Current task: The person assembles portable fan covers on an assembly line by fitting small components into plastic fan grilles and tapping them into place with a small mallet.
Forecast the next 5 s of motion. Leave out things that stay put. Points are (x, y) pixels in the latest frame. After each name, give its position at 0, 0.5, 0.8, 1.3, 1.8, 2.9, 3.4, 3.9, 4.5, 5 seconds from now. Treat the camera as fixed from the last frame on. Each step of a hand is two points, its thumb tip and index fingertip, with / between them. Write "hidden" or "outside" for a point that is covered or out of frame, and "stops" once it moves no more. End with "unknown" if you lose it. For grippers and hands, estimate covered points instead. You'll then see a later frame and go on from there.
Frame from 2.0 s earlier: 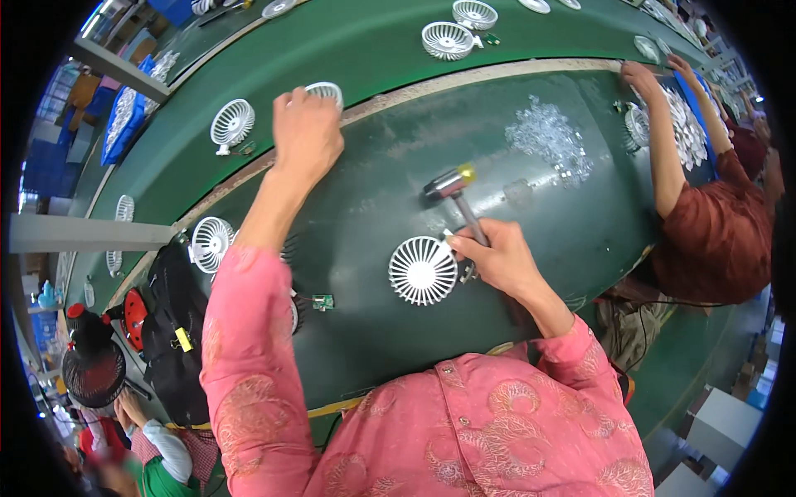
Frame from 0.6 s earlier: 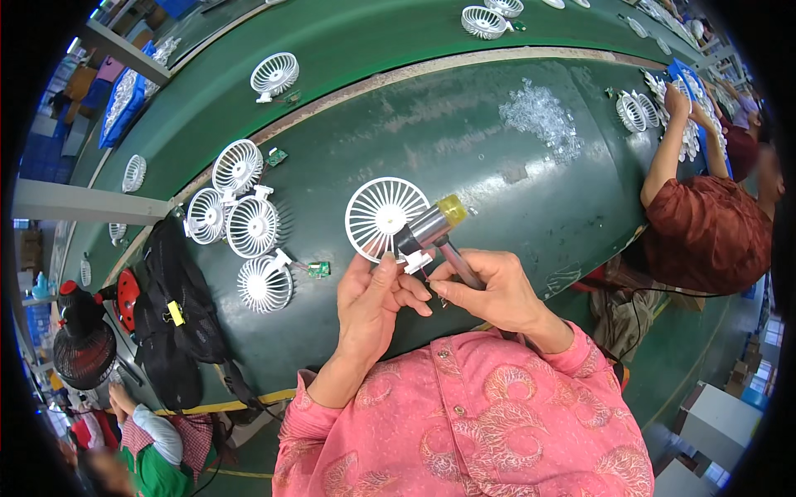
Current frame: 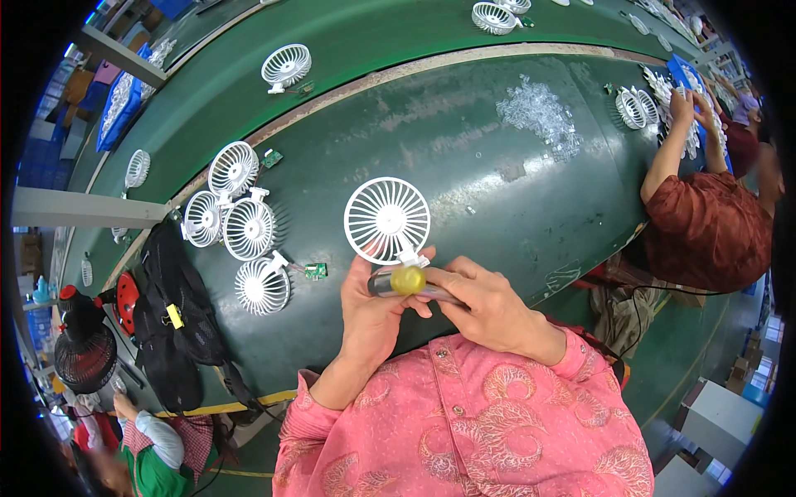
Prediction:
small mallet with yellow and black head: (425, 288) (425, 316) (416, 329) (455, 265) (428, 269) (404, 295) (470, 205) (445, 225) (488, 191) (484, 161)
white fan grille with circuit board: (387, 220) (405, 223) (417, 229) (388, 217) (397, 218) (398, 245) (381, 274) (394, 258) (385, 264) (384, 260)
left hand: (411, 280)/(396, 235) (410, 280)/(361, 236) (420, 297)/(351, 238) (392, 267)/(359, 228) (394, 265)/(358, 230) (407, 275)/(380, 246) (423, 306)/(410, 271) (418, 286)/(415, 260) (412, 292)/(409, 267) (412, 293)/(411, 267)
right hand: (443, 301)/(425, 271) (441, 300)/(424, 265) (441, 309)/(420, 275) (435, 287)/(440, 264) (435, 284)/(434, 263) (435, 295)/(424, 281) (443, 248)/(444, 253) (454, 241)/(458, 222) (482, 213)/(493, 215) (487, 183)/(495, 180)

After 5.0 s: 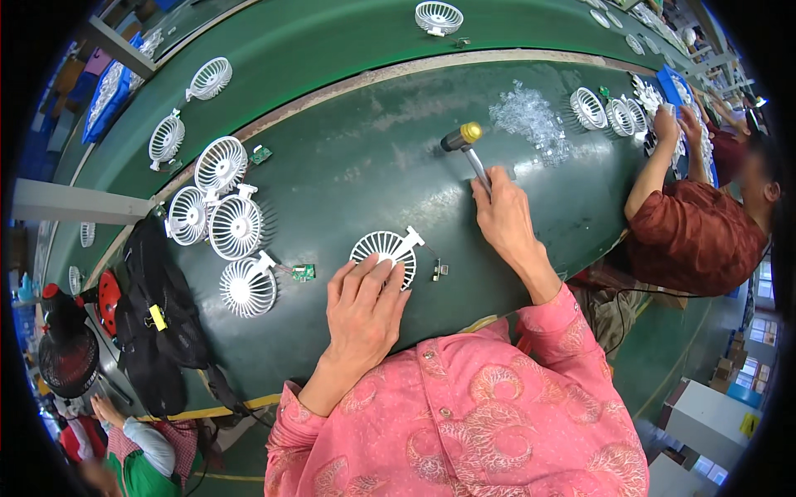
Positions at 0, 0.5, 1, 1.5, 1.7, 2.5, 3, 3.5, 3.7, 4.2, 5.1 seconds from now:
small mallet with yellow and black head: (475, 164) (487, 163) (446, 213) (464, 206) (446, 211) (465, 204) (502, 179) (485, 187) (472, 182) (439, 172) (429, 239)
white fan grille with circuit board: (382, 261) (384, 264) (413, 277) (418, 272) (410, 265) (465, 29) stops
white fan grille with circuit board: (210, 78) (210, 78) (210, 78) (210, 78) (210, 78) (282, 37) (381, 78) (445, 232) (440, 236) (422, 233) (388, 226)
left hand: (401, 295)/(401, 268) (405, 284)/(376, 234) (423, 303)/(395, 243) (420, 298)/(392, 237) (420, 292)/(388, 231) (314, 59)/(294, 41) (411, 152)/(392, 106) (409, 287)/(397, 244) (384, 265)/(380, 243) (416, 257)/(435, 258) (388, 248)/(412, 252)
right hand: (477, 186)/(485, 183) (475, 190)/(482, 188) (440, 226)/(431, 243) (448, 231)/(429, 238) (435, 243)/(423, 237) (449, 230)/(442, 229) (475, 193)/(460, 191) (471, 207)/(465, 222) (463, 202)/(458, 220) (435, 197)/(439, 216) (425, 280)/(429, 264)

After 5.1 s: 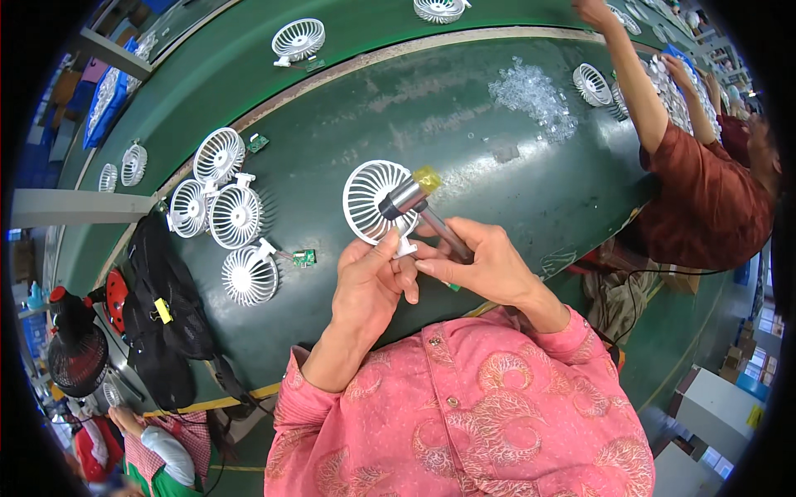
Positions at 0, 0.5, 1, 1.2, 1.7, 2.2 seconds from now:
small mallet with yellow and black head: (430, 217) (419, 226) (417, 260) (401, 265) (426, 164) (489, 170)
white fan grille with circuit board: (382, 203) (392, 206) (393, 206) (396, 215) (398, 231) (399, 227)
left hand: (387, 228)/(413, 232) (396, 235)/(409, 227) (400, 234)/(418, 239) (396, 230)/(418, 245) (416, 270)/(416, 248) (417, 258)/(419, 237)
right hand: (426, 260)/(431, 244) (444, 258)/(440, 230) (439, 269)/(429, 247) (434, 267)/(415, 246) (419, 199)/(428, 202) (495, 196)/(488, 169)

